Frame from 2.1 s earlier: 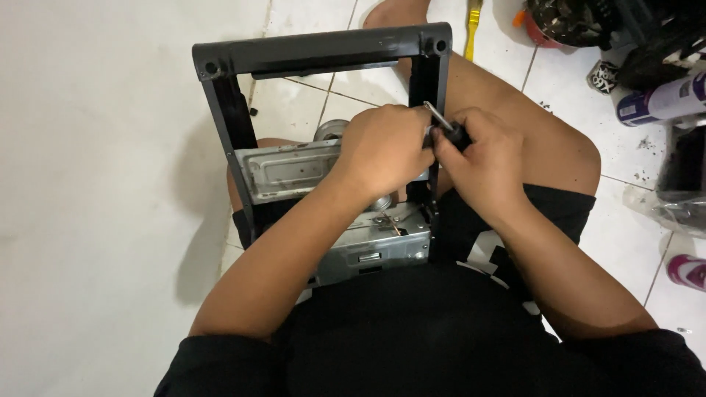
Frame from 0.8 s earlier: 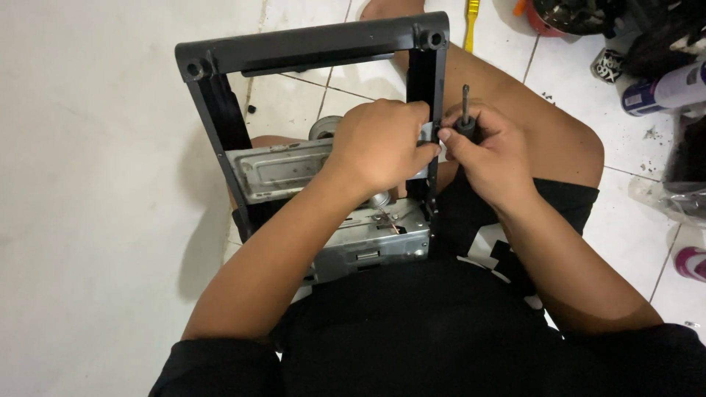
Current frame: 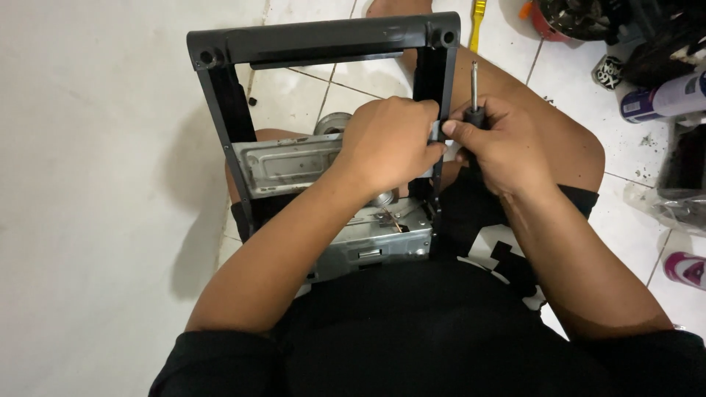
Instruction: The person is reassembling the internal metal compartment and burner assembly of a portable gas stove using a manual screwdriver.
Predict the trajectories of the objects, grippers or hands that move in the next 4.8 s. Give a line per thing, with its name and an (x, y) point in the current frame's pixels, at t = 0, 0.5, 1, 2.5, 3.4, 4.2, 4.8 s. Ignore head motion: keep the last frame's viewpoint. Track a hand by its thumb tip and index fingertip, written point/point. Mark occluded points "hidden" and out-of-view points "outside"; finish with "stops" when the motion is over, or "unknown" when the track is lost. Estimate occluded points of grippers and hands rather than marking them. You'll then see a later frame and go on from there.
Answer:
black-handled screwdriver: (474, 110) (488, 123) (522, 149) (507, 152) (495, 154) (455, 136) (450, 131)
left hand: (432, 156)/(417, 148) (430, 144)/(419, 131) (432, 143)/(414, 136) (433, 143)/(418, 139) (434, 147)/(419, 142) (428, 152)/(413, 141) (427, 151)/(414, 139)
right hand: (445, 122)/(452, 118) (460, 151)/(465, 116) (536, 174)/(564, 155) (520, 168)/(546, 154) (540, 173)/(524, 149) (501, 157)/(486, 126) (500, 143)/(502, 141)

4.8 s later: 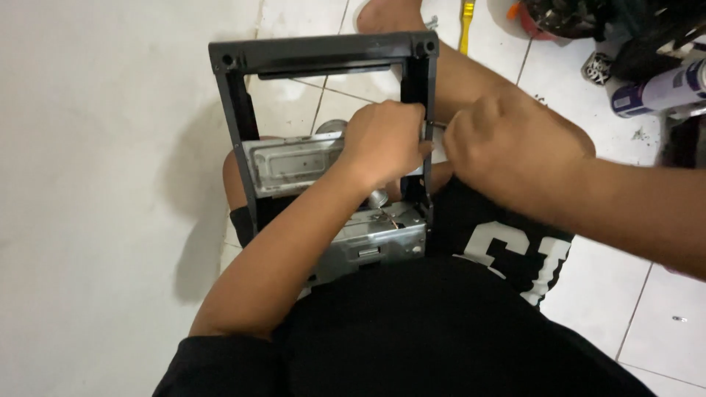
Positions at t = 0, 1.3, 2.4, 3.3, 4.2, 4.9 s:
black-handled screwdriver: (441, 126) (462, 122) (438, 123) hidden hidden (432, 177)
left hand: (420, 147)/(407, 136) (419, 145)/(406, 136) (421, 146)/(408, 137) (417, 147)/(404, 140) (401, 167)/(403, 106) (399, 135)/(438, 87)
right hand: (488, 136)/(490, 134) (458, 137)/(472, 114) (470, 128)/(463, 110) (454, 126)/(431, 87) (411, 196)/(414, 135) (412, 201)/(421, 134)

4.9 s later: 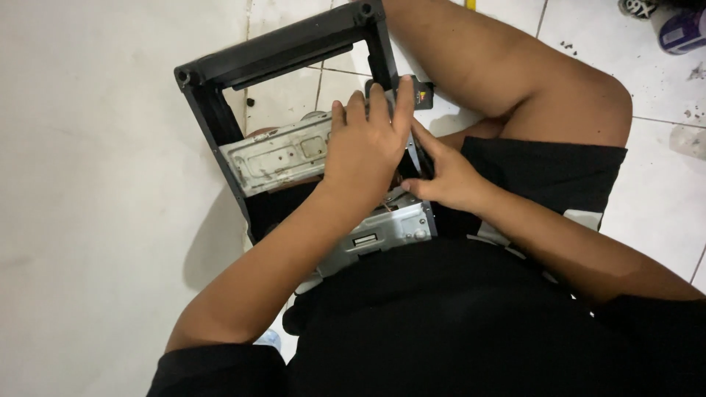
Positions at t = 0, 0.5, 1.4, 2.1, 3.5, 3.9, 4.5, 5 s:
black portable gas stove body with metal plates: (313, 149) (318, 148) (315, 144) (331, 140) (340, 117) (370, 106) (355, 120) (354, 125)
black-handled screwdriver: (424, 163) (426, 164) hidden hidden hidden (489, 43) (481, 72) (480, 76)
left hand: (379, 123)/(405, 68) (385, 123)/(396, 83) (375, 157)/(362, 87) (352, 184)/(336, 154) (325, 59)/(347, 58) (400, 68)/(402, 76) (446, 95)/(427, 90) (444, 95)/(424, 92)

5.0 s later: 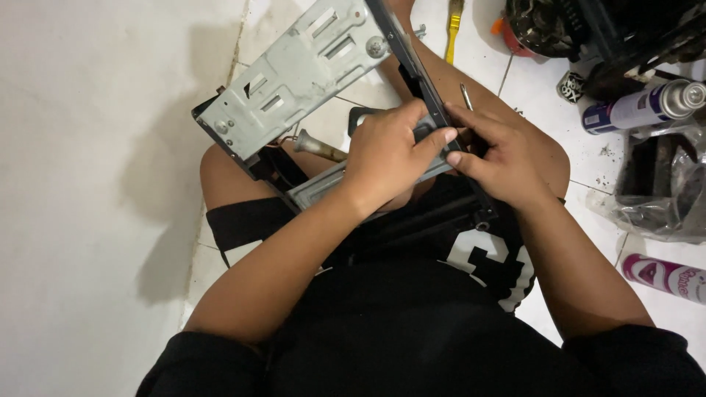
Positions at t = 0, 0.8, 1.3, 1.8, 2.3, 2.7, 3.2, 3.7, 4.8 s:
black portable gas stove body with metal plates: (355, 149) (358, 150) (360, 148) (361, 141) (356, 136) (355, 146) (366, 150) (362, 146) (297, 126)
black-handled screwdriver: (474, 124) (466, 120) (468, 105) (471, 110) (466, 112) (464, 117) (478, 131) (477, 122) (486, 108)
left hand: (450, 135)/(428, 129) (427, 122)/(416, 119) (414, 125)/(411, 112) (408, 123)/(410, 106) (440, 122)/(415, 111) (438, 120)/(418, 113) (449, 134)/(429, 117) (310, 180)/(328, 152) (309, 184)/(320, 173)
right hand: (442, 163)/(446, 115) (432, 143)/(432, 104) (468, 116)/(441, 99) (445, 160)/(444, 105) (435, 155)/(437, 107) (453, 154)/(448, 98) (461, 162)/(457, 111) (460, 158)/(463, 106) (485, 136)/(460, 80)

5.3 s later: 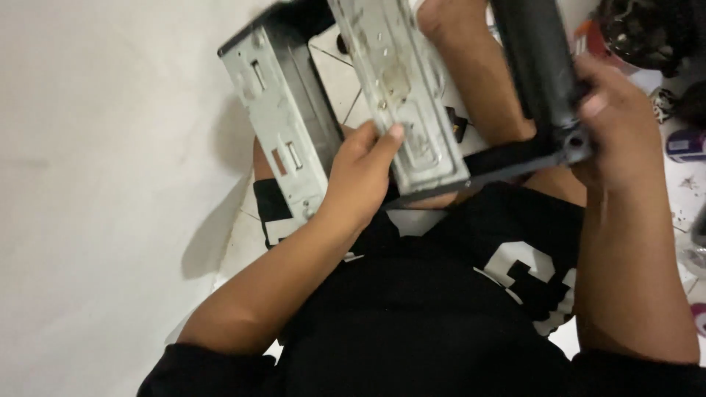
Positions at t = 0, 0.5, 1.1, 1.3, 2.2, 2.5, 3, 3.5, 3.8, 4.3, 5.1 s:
black portable gas stove body with metal plates: (397, 94) (414, 81) (438, 70) (455, 66) (450, 67) (447, 64) (455, 60) (428, 94) (387, 125) (362, 131) (377, 132)
black-handled screwdriver: (582, 83) (530, 157) (543, 141) (544, 131) (537, 137) (536, 137) (557, 133) (590, 93) (520, 53) (516, 69) (470, 94)
left hand: (396, 133)/(408, 134) (422, 98)/(450, 93) (495, 93)/(480, 91) (504, 99)/(493, 93) (508, 103)/(488, 86) (506, 108)/(487, 91) (524, 128)/(498, 101) (456, 79)/(449, 61) (398, 93)/(392, 93) (380, 77)/(393, 70) (403, 90)/(410, 80)
right hand: (588, 112)/(571, 66) (453, 199)/(546, 98) (502, 145)/(547, 92) (516, 140)/(547, 96) (508, 138)/(530, 101) (510, 144)/(535, 101) (516, 147)/(558, 92) (546, 139)/(555, 53) (501, 100)/(482, 40) (502, 97)/(512, 25) (472, 111)/(473, 79)

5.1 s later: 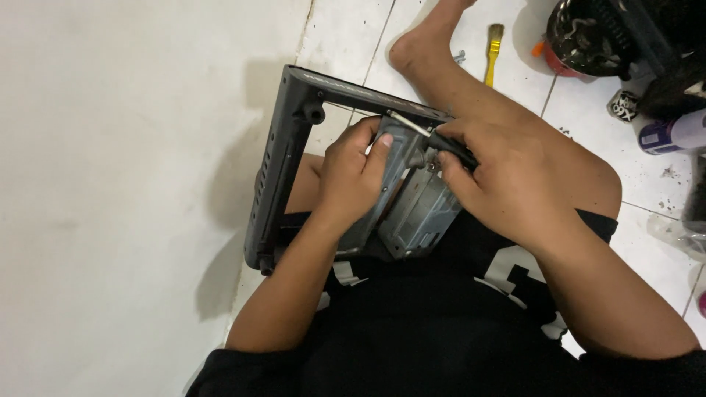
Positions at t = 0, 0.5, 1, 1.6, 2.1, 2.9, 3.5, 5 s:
black-handled screwdriver: (443, 143) (413, 128) (403, 123) (399, 124) (429, 128) (411, 123) (402, 118) (407, 131)
right hand: (447, 158)/(444, 130) (451, 155)/(449, 136) (438, 132)/(442, 127) (435, 134)/(431, 135) (449, 134)/(443, 115) (435, 135)/(441, 121) (439, 135)/(427, 116) (402, 131)/(397, 113)

